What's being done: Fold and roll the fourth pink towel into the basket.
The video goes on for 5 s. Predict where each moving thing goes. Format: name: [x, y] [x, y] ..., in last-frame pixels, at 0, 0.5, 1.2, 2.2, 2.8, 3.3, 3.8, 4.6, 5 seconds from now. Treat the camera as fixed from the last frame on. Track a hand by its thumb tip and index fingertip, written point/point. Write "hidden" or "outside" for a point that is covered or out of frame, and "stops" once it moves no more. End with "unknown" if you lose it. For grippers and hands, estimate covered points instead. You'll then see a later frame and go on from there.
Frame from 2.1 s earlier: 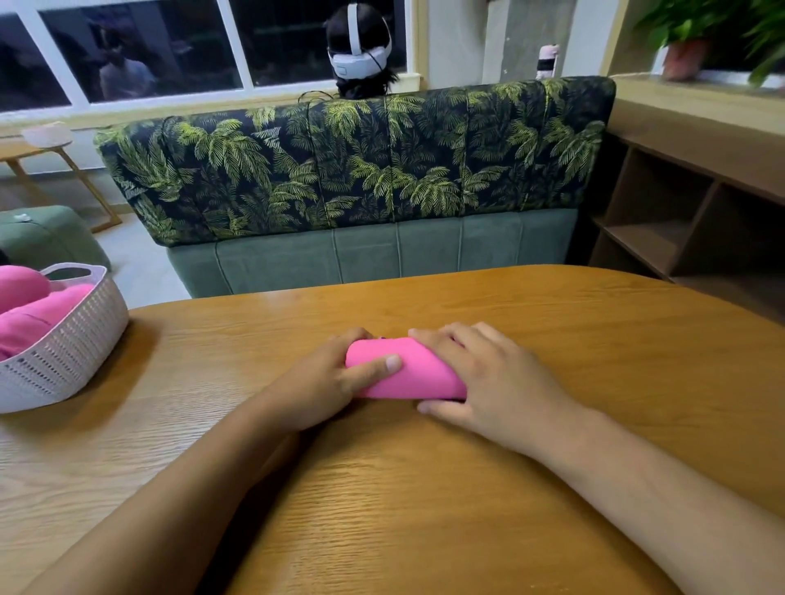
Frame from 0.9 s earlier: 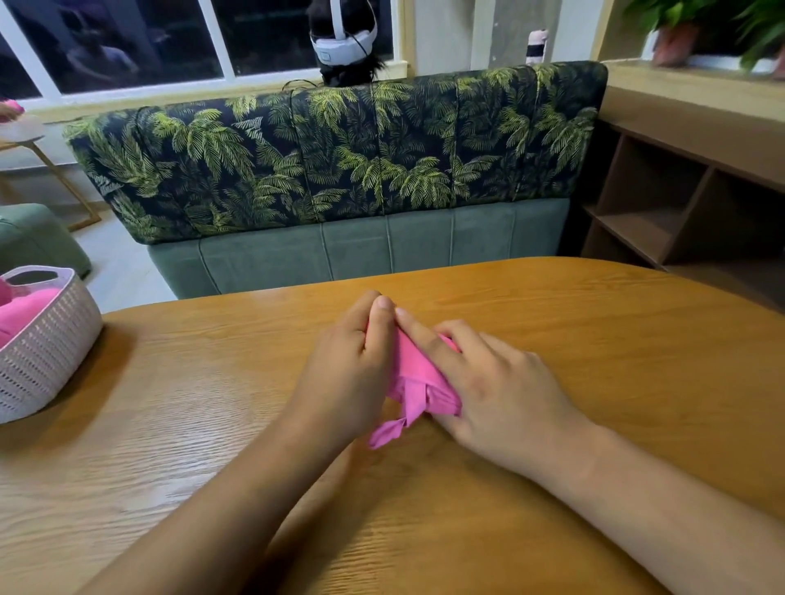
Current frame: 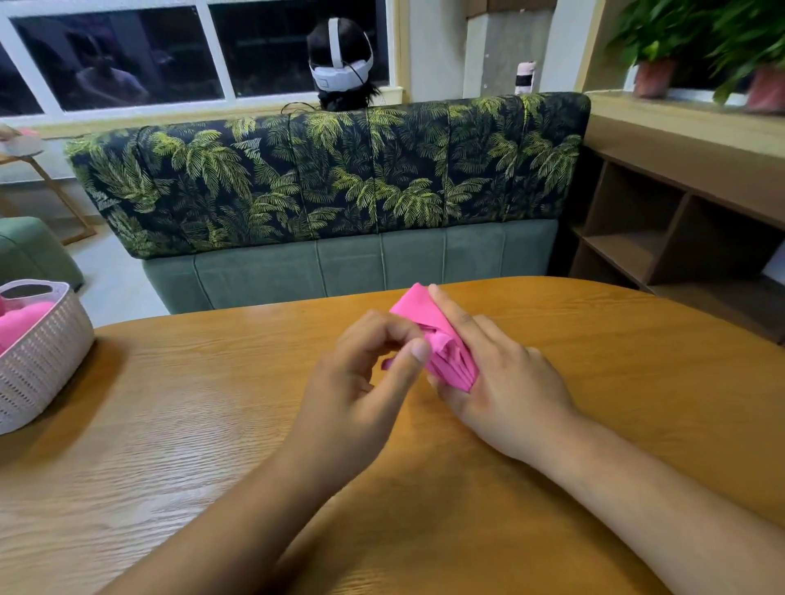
rolled pink towel: [434, 339] [437, 336] [411, 380] [439, 407] [473, 439] [418, 333] [432, 367] [424, 357] [405, 369]
left hand: [422, 340]/[425, 351] [424, 351]/[420, 373] [347, 303]/[347, 272] [397, 353]/[392, 341] [405, 348]/[421, 360] [338, 308]/[353, 358] [383, 322]/[393, 348] [363, 315]/[382, 326] [330, 324]/[346, 341]
right hand: [429, 375]/[440, 282] [430, 373]/[445, 281] [418, 406]/[409, 321] [431, 376]/[405, 327] [455, 362]/[456, 368] [471, 352]/[444, 324] [443, 363]/[454, 336] [456, 340]/[449, 319] [422, 382]/[422, 340]

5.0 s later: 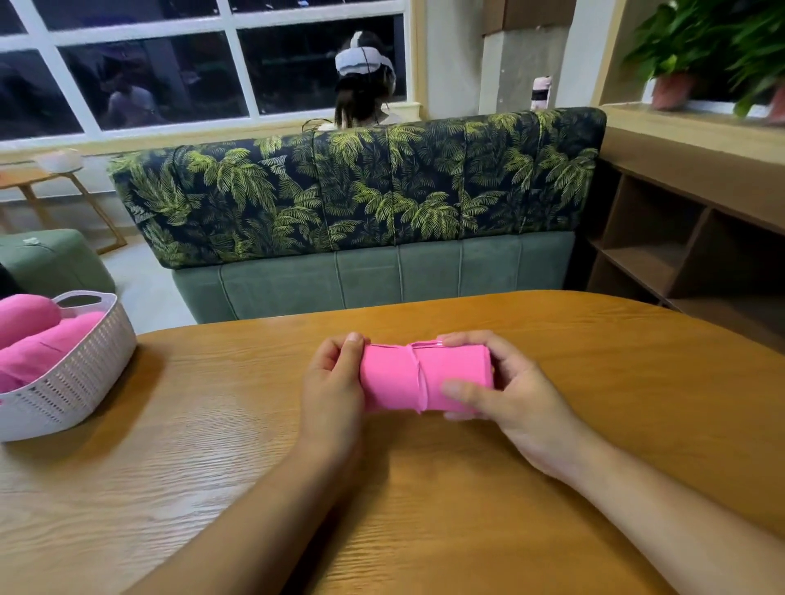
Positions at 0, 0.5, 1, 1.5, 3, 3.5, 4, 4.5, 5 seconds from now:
rolled pink towel: [426, 377] [122, 479] outside outside hidden hidden hidden hidden hidden
white plastic basket: [64, 374] [64, 374] [88, 367] [63, 401] hidden hidden hidden hidden hidden
rolled pink towel: [24, 318] [24, 318] [24, 318] [37, 370] [223, 512] outside stops
rolled pink towel: [44, 351] [44, 351] [44, 351] [64, 376] outside outside outside [766, 522] [710, 554]
left hand: [356, 333]/[371, 349] [143, 416]/[162, 389] [46, 439]/[20, 386] [93, 465]/[92, 437] outside outside outside outside outside
right hand: [443, 389]/[443, 349] [240, 440]/[252, 395] [125, 409]/[156, 368] [209, 488]/[243, 426] outside [478, 565]/[519, 554] [605, 473]/[629, 378] outside [710, 583]/[697, 466]

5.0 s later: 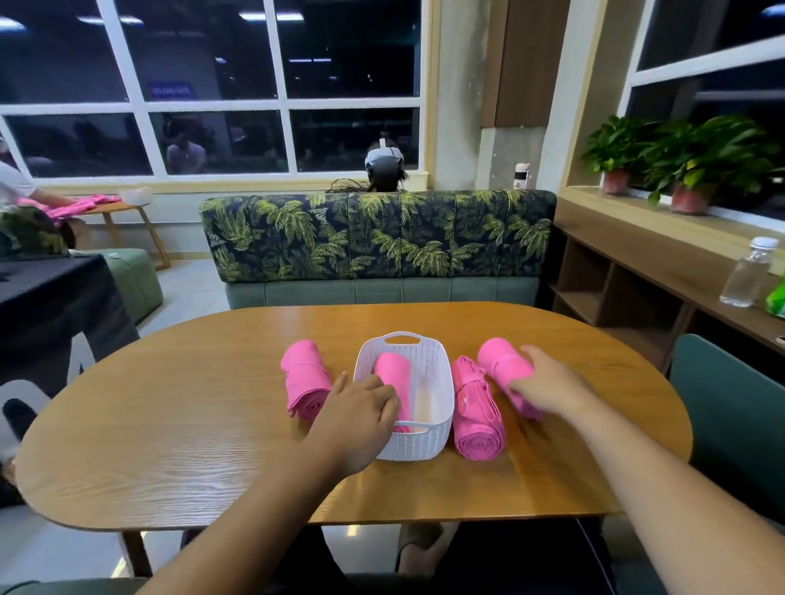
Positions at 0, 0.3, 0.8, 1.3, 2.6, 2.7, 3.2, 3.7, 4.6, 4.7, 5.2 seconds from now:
rolled pink towel: [476, 411] [476, 411] [476, 411] [476, 411] [515, 385] [506, 375] [424, 367] [421, 370] [420, 357] [419, 355] [393, 343]
white plastic basket: [406, 406] [406, 406] [406, 406] [406, 406] [406, 406] [406, 406] [406, 406] [406, 406] [405, 401] [405, 400] [382, 387]
rolled pink towel: [307, 379] [307, 379] [307, 379] [307, 379] [300, 382] [311, 358] [381, 373] [376, 370] [382, 356] [382, 356] [365, 349]
rolled pink towel: [513, 375] [469, 313] [418, 381] [423, 392] [422, 389] [422, 389] hidden hidden hidden hidden hidden
left hand: [390, 392]/[392, 413] [395, 396]/[397, 415] [374, 418]/[376, 425] [381, 411]/[375, 423] [322, 379]/[298, 388] [328, 343]/[324, 365] [383, 337]/[360, 341] [385, 367]/[354, 331] [361, 348]/[367, 335] [359, 346]/[372, 335] [300, 410]/[300, 395]
right hand: [508, 381]/[517, 350] [464, 329]/[479, 291] [425, 397]/[414, 392] [422, 376]/[428, 382] [496, 392]/[508, 350] [491, 373]/[502, 339] [414, 350]/[429, 325] [402, 352]/[406, 316] [417, 341]/[434, 320] [418, 341]/[432, 324] [379, 409]/[423, 326]

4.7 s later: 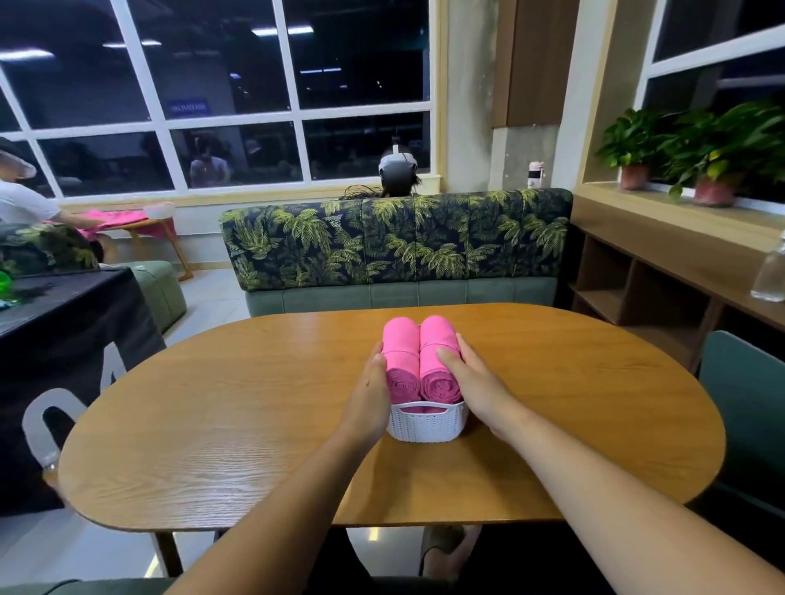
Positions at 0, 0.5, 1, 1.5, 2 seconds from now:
rolled pink towel: [439, 358] [424, 351] [354, 319] [281, 295] [258, 286]
white plastic basket: [426, 402] [402, 390] [331, 345] [263, 314] [243, 306]
rolled pink towel: [401, 359] [386, 353] [325, 325] [261, 301] [237, 293]
left hand: [379, 351]/[390, 339] [322, 414]/[321, 399] [266, 377]/[251, 367] [247, 361]/[234, 353] [246, 360]/[235, 350]
right hand: [437, 344]/[450, 326] [400, 412]/[441, 329] [336, 372]/[377, 304] [265, 337]/[307, 288] [242, 325]/[283, 284]

